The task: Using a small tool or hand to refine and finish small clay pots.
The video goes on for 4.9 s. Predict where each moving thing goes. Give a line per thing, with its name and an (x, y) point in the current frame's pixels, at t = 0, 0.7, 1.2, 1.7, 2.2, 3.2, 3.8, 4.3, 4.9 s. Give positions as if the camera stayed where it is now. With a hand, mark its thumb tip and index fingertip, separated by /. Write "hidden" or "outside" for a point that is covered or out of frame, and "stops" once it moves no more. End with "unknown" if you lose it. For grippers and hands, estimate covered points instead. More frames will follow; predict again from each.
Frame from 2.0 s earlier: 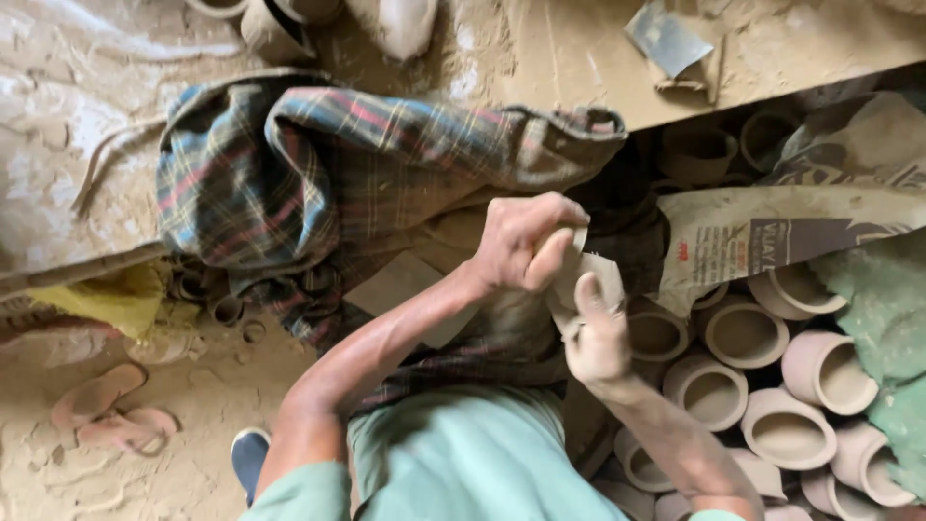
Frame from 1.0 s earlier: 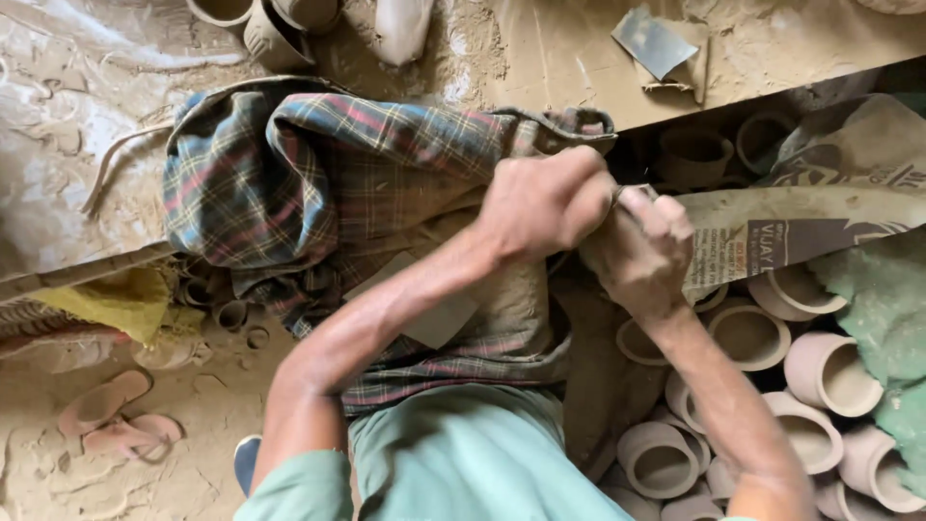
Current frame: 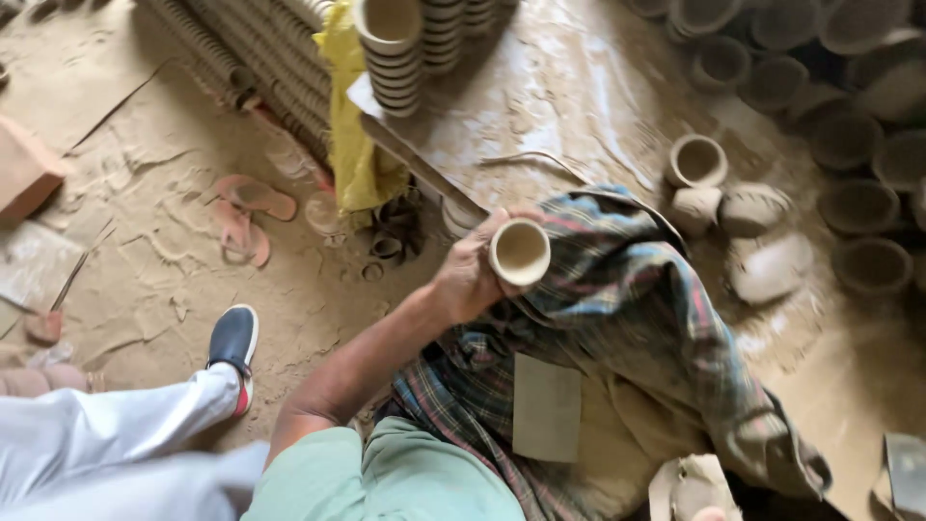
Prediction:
small clay cup: (519, 252) outside (389, 1) (389, 1) hidden hidden hidden hidden hidden
small clay cup: (697, 162) (697, 162) (697, 162) (759, 224) (708, 463) (694, 503) (708, 494) (714, 494) (712, 464)
worn clay-covered sandpaper piece: (692, 489) (701, 493) (711, 497) outside outside (719, 494) (757, 505) (763, 502) (738, 520)
left hand: (499, 206)/(536, 227) (390, 7)/outside (681, 172)/(689, 145) (752, 178)/(748, 223) (705, 431)/(681, 448) (675, 518)/outside (688, 515)/(729, 516) (690, 510)/(743, 518) (728, 439)/(737, 463)

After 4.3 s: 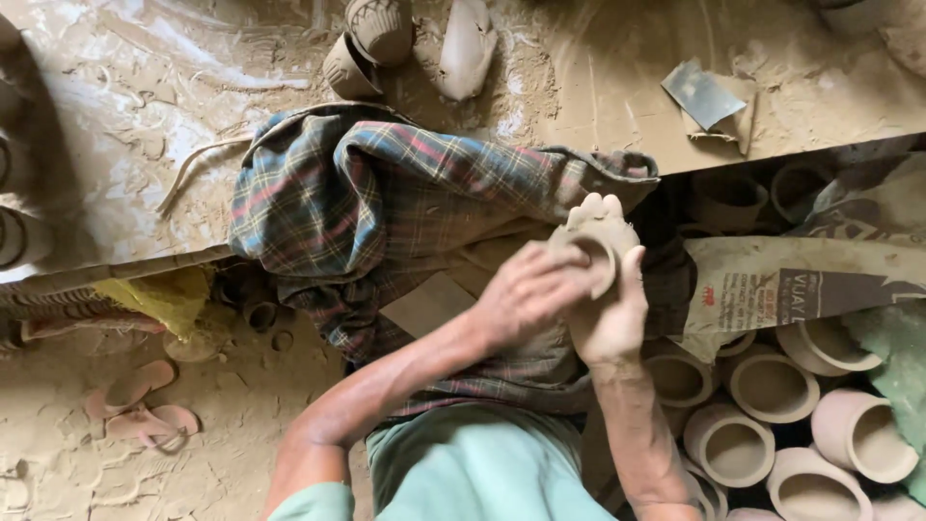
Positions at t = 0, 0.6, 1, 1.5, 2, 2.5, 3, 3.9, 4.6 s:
small clay cup: (584, 266) (556, 254) (573, 247) (554, 272) (559, 283) (548, 290) (588, 285) (600, 303) (597, 310)
worn clay-covered sandpaper piece: (605, 243) (610, 268) (606, 261) (616, 272) (611, 280) (610, 286) (618, 285) (642, 301) (624, 315)
left hand: (573, 302)/(597, 275) (528, 240)/(560, 242) (569, 288)/(591, 261) (528, 256)/(558, 259) (539, 301)/(549, 289) (550, 323)/(538, 244) (584, 319)/(586, 252) (597, 340)/(600, 274) (607, 343)/(606, 280)
right hand: (647, 249)/(608, 201) (650, 267)/(611, 222) (640, 262)/(586, 228) (664, 261)/(624, 216) (657, 272)/(614, 230) (658, 276)/(619, 235) (685, 294)/(604, 238) (646, 253)/(615, 228) (621, 251)/(583, 226)

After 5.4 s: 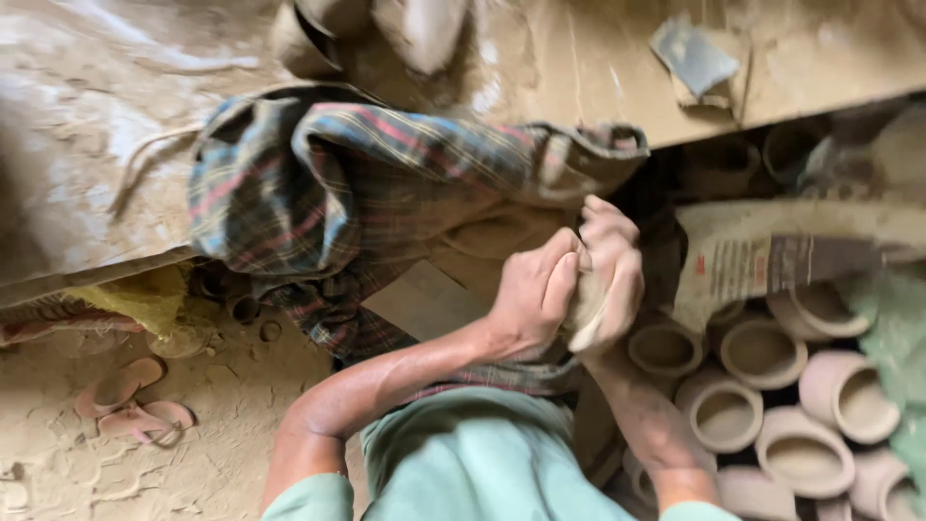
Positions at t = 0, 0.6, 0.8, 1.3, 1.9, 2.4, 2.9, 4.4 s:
small clay cup: (582, 289) (574, 285) (575, 290) (575, 281) (574, 270) (570, 289) hidden (578, 268)
worn clay-covered sandpaper piece: (590, 307) (609, 282) (604, 290) (577, 314) (587, 293) (595, 290) (611, 270) (606, 270)
left hand: (575, 256)/(578, 263) (579, 351)/(574, 285) (581, 330)/(570, 259) (581, 267)/(580, 252) (568, 274)/(569, 239) (553, 306)/(565, 279) (575, 286)/(583, 259) (583, 258)/(584, 243)
right hand: (570, 263)/(582, 240) (581, 217)/(551, 236) (574, 223)/(543, 241) (565, 295)/(559, 291) (608, 218)/(577, 231) (498, 283)/(498, 250) (558, 314)/(562, 294) (610, 203)/(585, 232)

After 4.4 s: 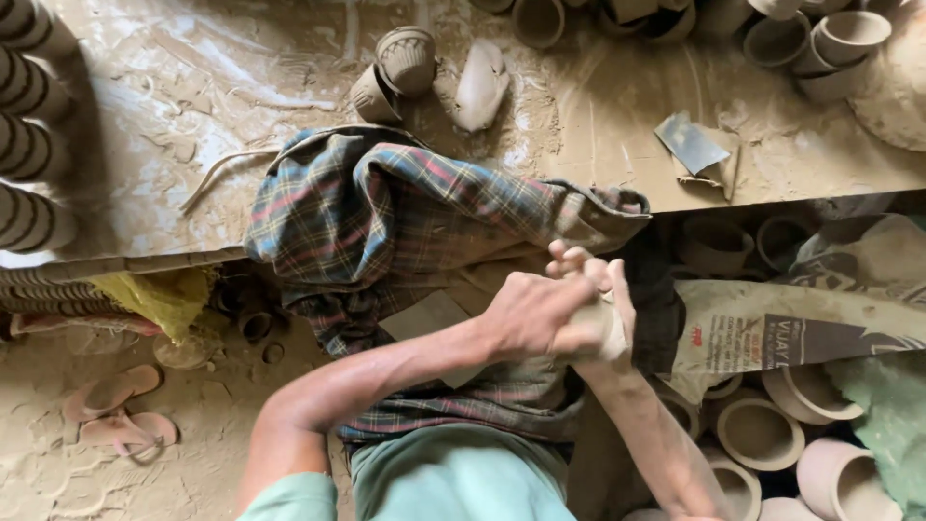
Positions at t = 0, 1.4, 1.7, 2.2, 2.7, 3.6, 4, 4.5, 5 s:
small clay cup: (584, 318) (591, 311) (579, 305) (583, 316) (586, 326) (601, 308) (601, 310) (599, 294) (596, 312)
worn clay-covered sandpaper piece: (611, 321) (621, 307) (621, 322) (605, 332) (613, 333) (629, 323) (630, 314) (627, 295) (618, 304)
left hand: (590, 309)/(591, 297) (599, 343)/(584, 299) (591, 313)/(575, 275) (588, 320)/(585, 311) (590, 332)/(601, 317) (612, 327)/(593, 278) (603, 321)/(600, 283) (602, 313)/(591, 261) (591, 344)/(595, 282)
right hand: (615, 262)/(593, 284) (642, 285)/(613, 277) (624, 258)/(615, 280) (615, 291)/(612, 297) (611, 267)/(584, 283) (665, 269)/(637, 289) (672, 279)/(647, 273) (647, 291)/(615, 249) (632, 314)/(617, 266)

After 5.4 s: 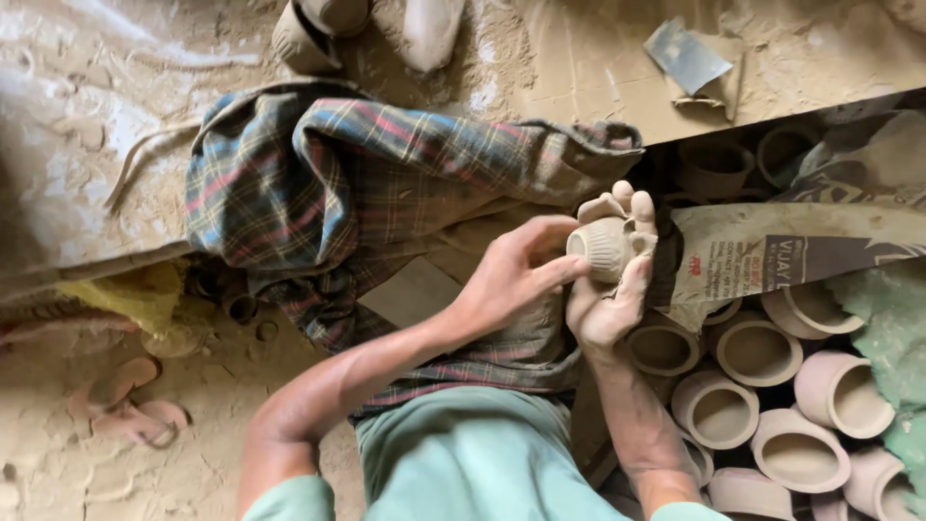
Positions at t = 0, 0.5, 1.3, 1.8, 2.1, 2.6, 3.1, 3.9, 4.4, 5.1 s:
small clay cup: (599, 249) (602, 247) (598, 248) (615, 240) (595, 238) (604, 243) (604, 254) (546, 223) (541, 235) (552, 231)
worn clay-covered sandpaper piece: (631, 239) (625, 227) (623, 231) (641, 229) (622, 244) (622, 262) (629, 247) (608, 242) (623, 253) (636, 261)
left hand: (583, 266)/(580, 220) (568, 284)/(610, 243) (595, 284)/(588, 232) (570, 272)/(613, 257) (588, 263)/(591, 211) (598, 272)/(598, 225) (594, 293)/(589, 229) (526, 221)/(556, 207) (521, 203)/(556, 222) (546, 185)/(564, 224)
right hand: (648, 257)/(634, 202) (646, 251)/(626, 201) (650, 262)/(635, 206) (656, 249)/(637, 192) (666, 247)/(633, 197) (641, 262)/(635, 203) (652, 275)/(651, 210) (669, 236)/(624, 199) (643, 272)/(636, 241) (638, 269)/(612, 239)

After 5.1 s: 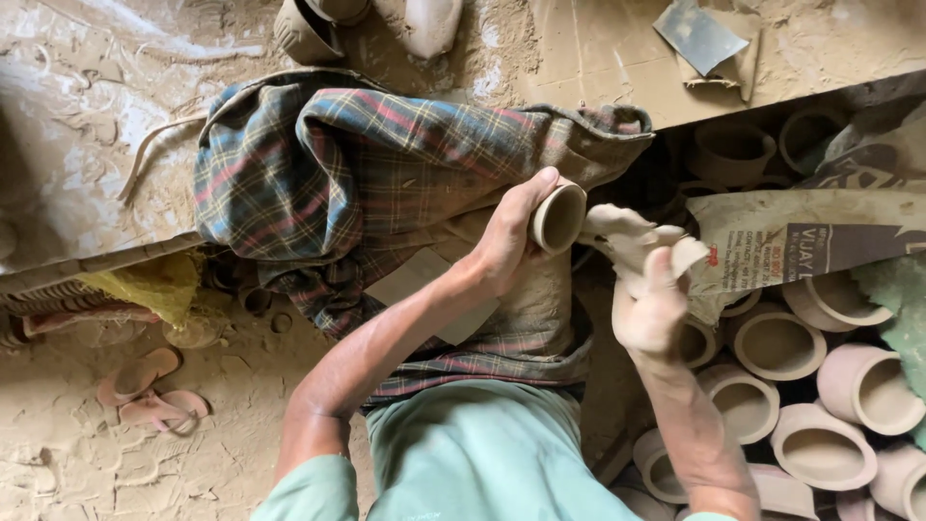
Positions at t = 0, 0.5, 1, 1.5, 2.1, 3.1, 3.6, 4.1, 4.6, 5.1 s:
small clay cup: (556, 217) (568, 222) (563, 220) (569, 226) (574, 229) (580, 202) (560, 197) (578, 209) (574, 223) (581, 229)
worn clay-covered sandpaper piece: (644, 246) (581, 287) (607, 271) (607, 259) (602, 257) (589, 269) (564, 262) (584, 270) (607, 276) (618, 261)
left hand: (548, 169)/(568, 209) (572, 193)/(587, 209) (571, 197)/(580, 194) (579, 229)/(585, 201) (590, 209)/(588, 198) (582, 183)/(589, 194) (563, 172)/(576, 186) (583, 182)/(591, 175) (579, 215)/(591, 205) (598, 218)/(607, 187)
right hand: (646, 254)/(619, 223) (573, 264)/(568, 232) (578, 259)/(556, 260) (603, 241)/(577, 249) (593, 253)/(581, 278) (588, 257)/(586, 278) (554, 250)/(548, 244) (567, 244)/(571, 238) (557, 258)/(573, 232) (608, 232)/(593, 241)

